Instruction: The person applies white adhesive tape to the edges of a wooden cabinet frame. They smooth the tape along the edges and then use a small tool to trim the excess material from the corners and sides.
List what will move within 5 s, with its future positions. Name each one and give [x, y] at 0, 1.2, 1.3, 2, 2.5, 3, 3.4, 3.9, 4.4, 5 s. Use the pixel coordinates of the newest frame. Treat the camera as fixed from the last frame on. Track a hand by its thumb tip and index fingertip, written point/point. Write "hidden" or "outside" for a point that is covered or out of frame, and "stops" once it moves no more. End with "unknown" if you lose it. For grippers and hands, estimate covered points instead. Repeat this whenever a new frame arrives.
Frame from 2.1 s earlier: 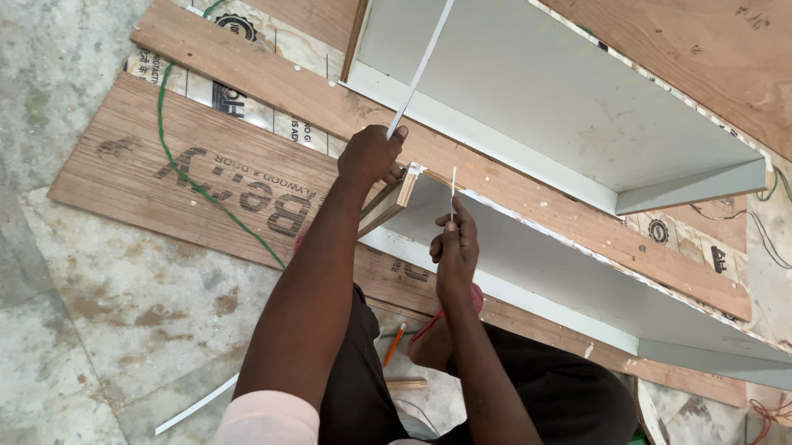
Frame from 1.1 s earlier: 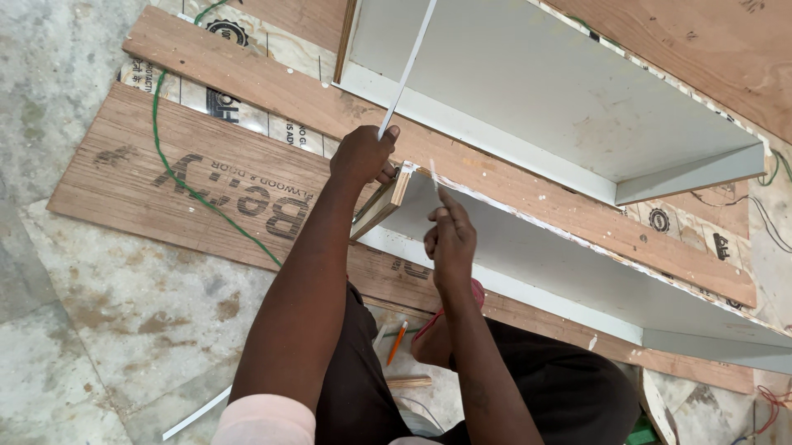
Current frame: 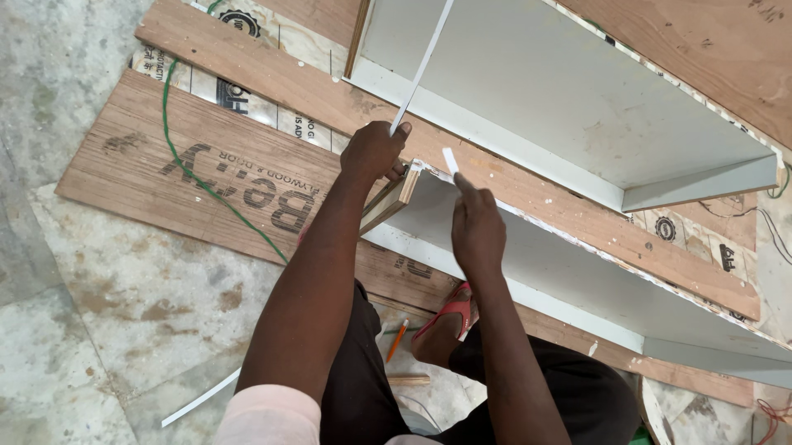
long white edge banding strip: [396, 125] [398, 124] [398, 125] [396, 125] [395, 125] [395, 126] [395, 126] [397, 126] [397, 125] [425, 111]
short white glue spreader strip: [453, 166] [456, 183] [445, 188] [460, 189] [467, 180] [457, 198] [474, 201] [440, 182] [448, 186] [513, 198]
left hand: [407, 125]/[400, 150] [411, 125]/[402, 150] [410, 125]/[402, 150] [409, 125]/[402, 151] [408, 124]/[400, 151] [408, 125]/[399, 152] [408, 126]/[399, 153] [409, 126]/[401, 153] [410, 124]/[401, 150] [444, 116]/[422, 112]
right hand: [456, 203]/[454, 178] [450, 223]/[452, 203] [444, 224]/[443, 209] [454, 217]/[451, 205] [460, 209]/[455, 204] [457, 229]/[461, 211] [478, 223]/[481, 206] [449, 211]/[450, 191] [456, 210]/[454, 191] [514, 228]/[519, 213]

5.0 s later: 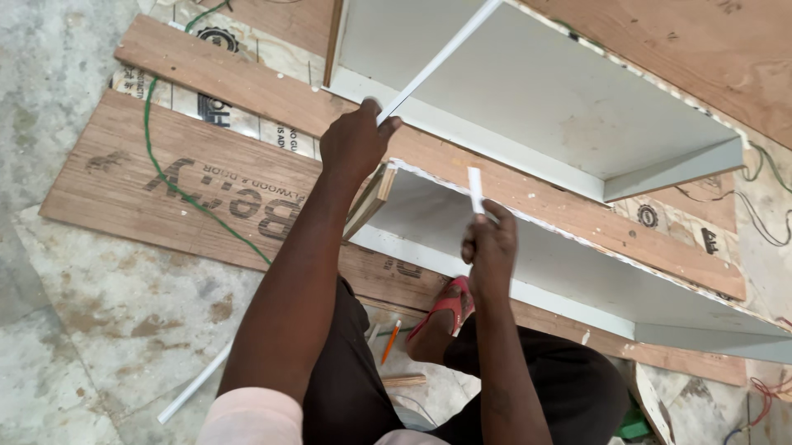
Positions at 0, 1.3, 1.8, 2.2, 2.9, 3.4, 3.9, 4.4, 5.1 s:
long white edge banding strip: [382, 117] [345, 210] [343, 212] [352, 213] stops
short white glue spreader strip: [476, 192] [529, 239] [405, 173] [401, 178] [395, 175] [401, 179] [398, 177] [398, 171] [387, 178]
left hand: [400, 120]/[381, 119] [381, 202]/[357, 194] [382, 208]/[364, 198] stops
right hand: [480, 219]/[484, 205] [528, 269]/[530, 248] [420, 203]/[417, 181] [414, 207]/[411, 182] [411, 208]/[406, 180] [415, 212]/[409, 184] [420, 206]/[411, 180] [413, 189]/[411, 180] [403, 191]/[397, 181]

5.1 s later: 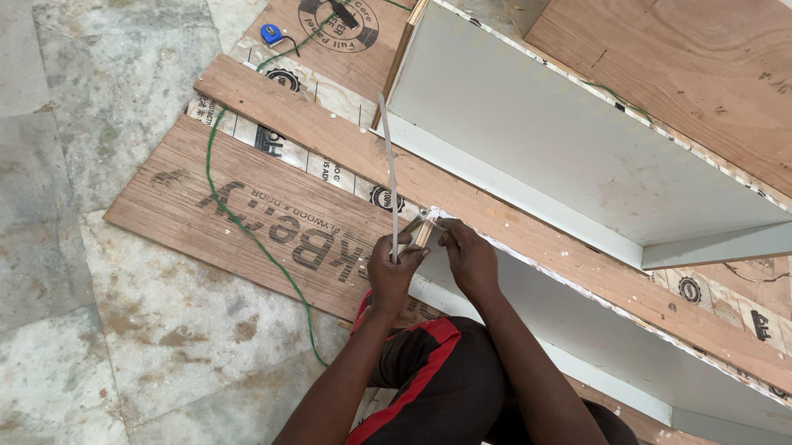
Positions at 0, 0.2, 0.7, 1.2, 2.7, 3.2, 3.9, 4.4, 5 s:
long white edge banding strip: [395, 252] [395, 252] [394, 253] [395, 254] [239, 166] [445, 279] outside [594, 411] [595, 423]
short white glue spreader strip: [432, 221] [444, 209] [450, 214] [439, 214] [575, 268] outside outside outside outside
left hand: [427, 252]/[409, 241] [425, 251]/[408, 240] [426, 251]/[408, 241] [426, 252]/[408, 242] [269, 158]/[254, 156] [423, 291]/[430, 288] outside/[608, 439] [600, 425]/[615, 398] [602, 424]/[609, 430]
right hand: [446, 236]/[441, 225] [453, 231]/[452, 222] [458, 237]/[458, 232] [452, 243]/[451, 229] [573, 299]/[570, 287] outside outside outside outside

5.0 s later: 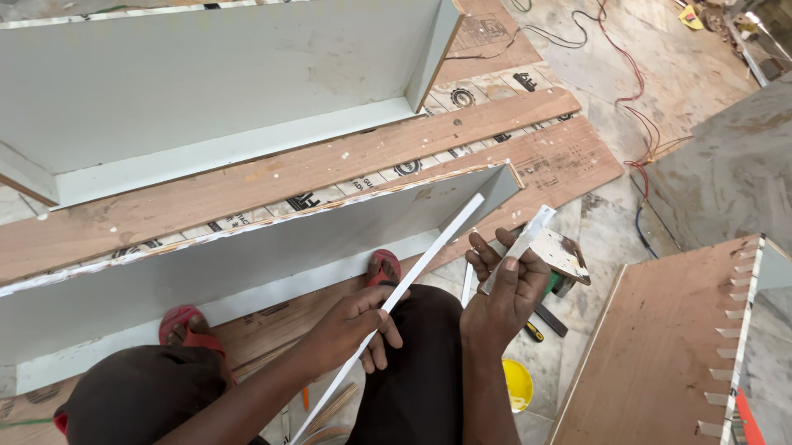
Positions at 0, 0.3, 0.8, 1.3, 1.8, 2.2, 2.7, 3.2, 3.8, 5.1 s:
long white edge banding strip: [385, 310] [395, 313] [357, 306] [368, 252] [353, 319] [416, 311] [418, 306] [424, 289] [424, 282] [425, 276]
short white glue spreader strip: [522, 244] [513, 246] [538, 260] [529, 255] [512, 249] [520, 259] [506, 253] [484, 262] [510, 243] [525, 243]
left hand: [384, 310]/[404, 301] [399, 302]/[418, 299] [377, 281]/[383, 284] [356, 270]/[368, 236] [361, 324]/[369, 296] [440, 292]/[457, 283] [433, 295]/[461, 273] [437, 278]/[454, 262] [435, 277]/[454, 258] [433, 274]/[451, 249]
right hand: [511, 260]/[519, 249] [506, 264]/[511, 254] [525, 276]/[533, 266] [519, 277]/[525, 264] [505, 272]/[513, 262] [512, 279]/[518, 269] [493, 268]/[510, 262] [479, 292]/[487, 284] [515, 274]/[515, 254] [525, 273]/[533, 252]

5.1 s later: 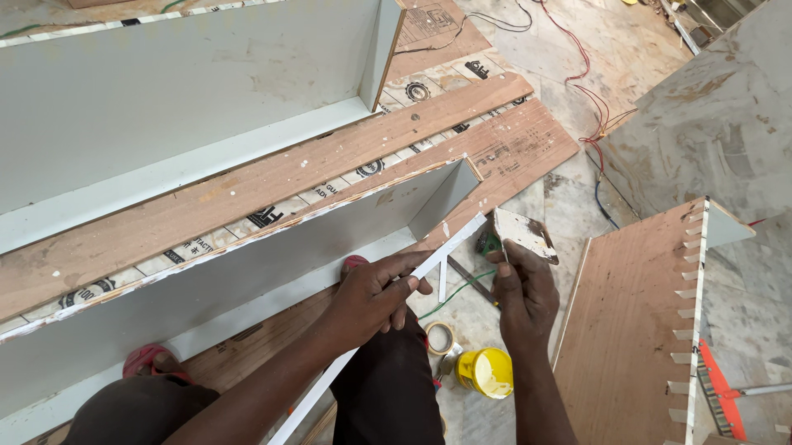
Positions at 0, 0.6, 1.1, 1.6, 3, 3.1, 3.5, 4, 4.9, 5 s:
long white edge banding strip: [406, 284] [403, 284] [396, 275] [397, 276] [398, 276] [394, 277] [398, 274] [396, 276] [398, 270] [398, 270]
short white glue spreader strip: [500, 239] [465, 252] [457, 259] [462, 230] [448, 233] [436, 236] [450, 240] [463, 218] [466, 221] [456, 220]
left hand: [414, 281]/[428, 253] [414, 280]/[429, 252] [404, 270]/[416, 256] [406, 269]/[418, 255] [406, 269]/[421, 248] [401, 272]/[420, 251] [402, 270]/[419, 249] [401, 274]/[427, 251] [403, 268]/[414, 259] [407, 267]/[418, 256]
right hand: [503, 268]/[508, 247] [468, 278]/[473, 256] [463, 290]/[467, 268] [465, 266]/[466, 242] [456, 266]/[456, 246] [452, 270]/[450, 250] [448, 271]/[453, 250] [471, 256]/[472, 231] [470, 260]/[471, 234] [463, 258]/[462, 233]

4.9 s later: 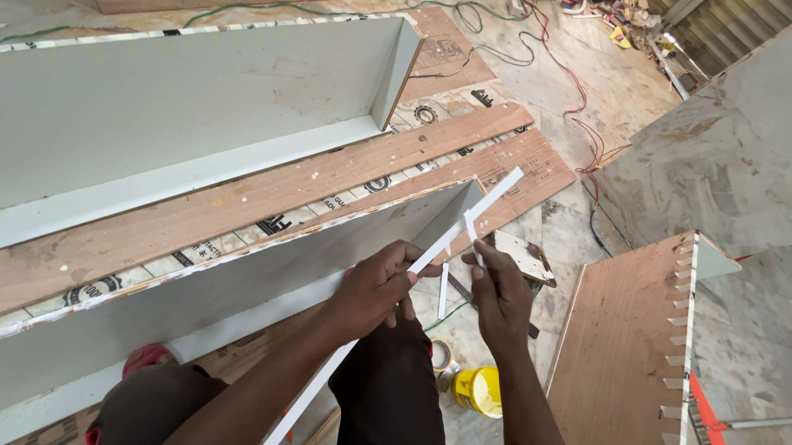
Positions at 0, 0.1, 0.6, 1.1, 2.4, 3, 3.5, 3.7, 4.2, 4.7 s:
long white edge banding strip: [407, 277] [408, 276] [405, 272] [397, 271] [418, 259] [490, 306] [488, 310] stops
short white glue spreader strip: [473, 234] [464, 232] [449, 239] [459, 218] [508, 292] [499, 376] [493, 391] [492, 397] [509, 374] [489, 372]
left hand: [412, 274]/[422, 267] [417, 274]/[427, 264] [406, 274]/[424, 253] [402, 270]/[421, 260] [422, 257]/[440, 244] [493, 304]/[502, 302] [492, 306]/[498, 301] [492, 309]/[498, 302] [489, 313]/[500, 309] [493, 313]/[503, 313]
right hand: [475, 271]/[477, 246] [468, 268]/[469, 244] [446, 269]/[451, 245] [465, 255]/[465, 228] [507, 311]/[511, 297] [491, 389]/[499, 377] [495, 412]/[497, 398] [496, 418]/[497, 405] [513, 374]/[512, 374] [498, 373]/[495, 371]

